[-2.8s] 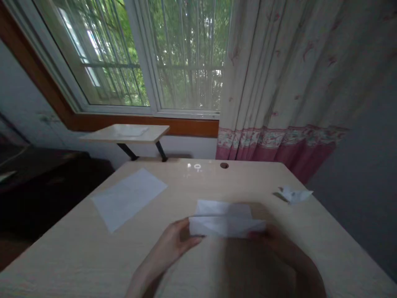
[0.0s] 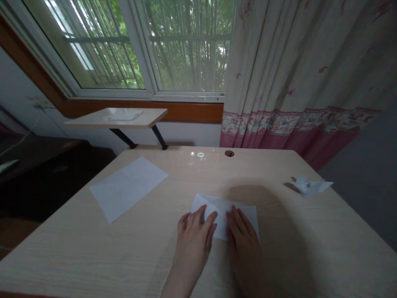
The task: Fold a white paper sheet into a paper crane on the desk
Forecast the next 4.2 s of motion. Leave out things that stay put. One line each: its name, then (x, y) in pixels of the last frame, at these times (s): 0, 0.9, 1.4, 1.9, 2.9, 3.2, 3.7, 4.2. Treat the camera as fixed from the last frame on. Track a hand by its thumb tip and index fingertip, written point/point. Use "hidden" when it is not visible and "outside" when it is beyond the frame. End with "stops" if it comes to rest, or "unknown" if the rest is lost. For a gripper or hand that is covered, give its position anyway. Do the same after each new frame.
left hand: (211, 226)/(217, 214) (209, 230)/(220, 212) (193, 224)/(205, 209) unknown
right hand: (230, 231)/(225, 214) (233, 233)/(226, 214) (247, 234)/(242, 215) (252, 234)/(250, 214) (260, 235)/(259, 214) (257, 231)/(257, 211) (256, 218)/(255, 208) (255, 225)/(256, 217)

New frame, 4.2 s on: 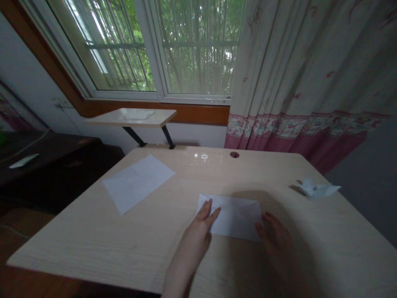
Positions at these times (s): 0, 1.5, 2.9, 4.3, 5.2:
white paper sheet: (230, 217) (228, 222) (234, 233) (229, 234) (231, 227)
left hand: (198, 238)/(220, 209) (227, 212)/(231, 203) (217, 220)/(215, 234) (213, 250)/(220, 234) (208, 243)/(207, 235)
right hand: (260, 223)/(260, 217) (254, 243)/(248, 234) (241, 255)/(232, 249) (247, 266)/(235, 240) (267, 266)/(252, 248)

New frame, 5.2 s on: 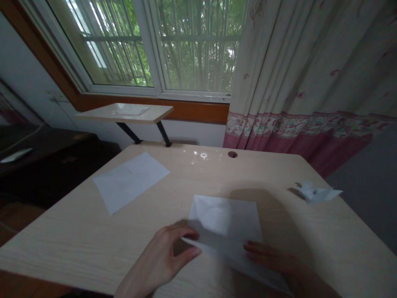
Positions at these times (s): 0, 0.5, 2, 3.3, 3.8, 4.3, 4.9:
white paper sheet: (225, 232) (228, 229) (225, 228) (224, 227) (224, 227) (221, 227) (228, 200)
left hand: (199, 249)/(198, 239) (197, 222)/(186, 193) (218, 236)/(225, 216) (196, 237)/(204, 213) (190, 240)/(203, 203) (194, 243)/(208, 196) (197, 208)/(210, 176)
right hand: (261, 275)/(246, 255) (259, 229)/(259, 213) (230, 239)/(228, 220) (254, 240)/(253, 216) (261, 240)/(260, 213) (252, 232)/(253, 208) (259, 198)/(249, 168)

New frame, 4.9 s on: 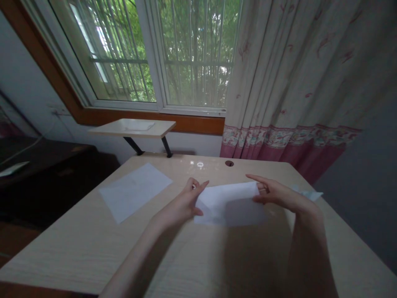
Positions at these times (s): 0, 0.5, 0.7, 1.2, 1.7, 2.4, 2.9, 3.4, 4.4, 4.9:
white paper sheet: (228, 204) (233, 193) (233, 192) (229, 195) (229, 197) (229, 197) (226, 198) (226, 199) (219, 202) (222, 207)
left hand: (201, 212)/(212, 183) (207, 196)/(216, 171) (206, 193)/(211, 167) (207, 188)/(207, 181) (207, 192)/(206, 189) (205, 192)/(204, 192) (205, 195)/(206, 197) (205, 200)/(210, 199) (204, 206)/(211, 204) (200, 205)/(207, 205)
right hand: (253, 200)/(244, 175) (259, 190)/(251, 186) (258, 190)/(252, 188) (254, 193)/(249, 192) (252, 195)/(260, 181) (249, 200)/(245, 195) (242, 201)/(233, 200) (244, 209)/(231, 195) (241, 217)/(222, 201) (241, 208)/(232, 215)

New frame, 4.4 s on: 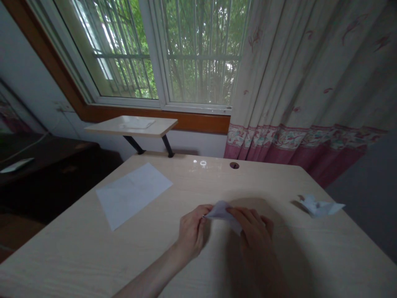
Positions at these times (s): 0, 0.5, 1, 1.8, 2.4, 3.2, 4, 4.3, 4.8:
white paper sheet: (223, 214) (226, 220) (231, 225) (228, 230) (236, 237) (229, 221) (233, 223) (236, 225) (238, 223)
left hand: (205, 219)/(214, 216) (201, 217)/(209, 217) (201, 214)/(208, 215) (209, 228)/(212, 211) (210, 212)/(207, 202) (207, 205)/(206, 200) (211, 212)/(219, 200) (223, 244)/(225, 205) (229, 241)/(233, 217)
right hand: (249, 232)/(226, 211) (249, 223)/(238, 230) (246, 222)/(233, 218) (236, 234)/(234, 219) (265, 237)/(253, 225) (247, 238)/(243, 232) (249, 226)/(252, 219) (248, 224)/(251, 208) (252, 224)/(248, 220)

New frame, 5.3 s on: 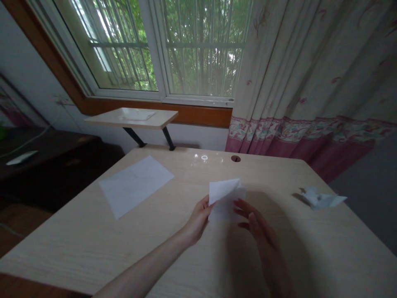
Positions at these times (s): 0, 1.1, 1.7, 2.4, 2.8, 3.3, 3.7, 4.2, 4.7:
white paper sheet: (226, 199) (240, 238) (239, 237) (238, 239) (238, 237) (237, 235) (236, 233) (231, 240) (228, 239)
left hand: (223, 205)/(225, 197) (235, 236)/(237, 217) (231, 236)/(236, 234) (231, 242)/(233, 237) (231, 243)/(234, 237) (228, 229)/(234, 233) (226, 222)/(231, 224) (222, 223)/(235, 224) (224, 221)/(230, 217)
right hand: (249, 215)/(239, 204) (249, 223)/(247, 221) (254, 239)/(242, 234) (246, 243)/(240, 235) (246, 250)/(239, 241) (245, 253)/(237, 242) (249, 256)/(234, 247) (240, 273)/(226, 259) (245, 248)/(234, 237)

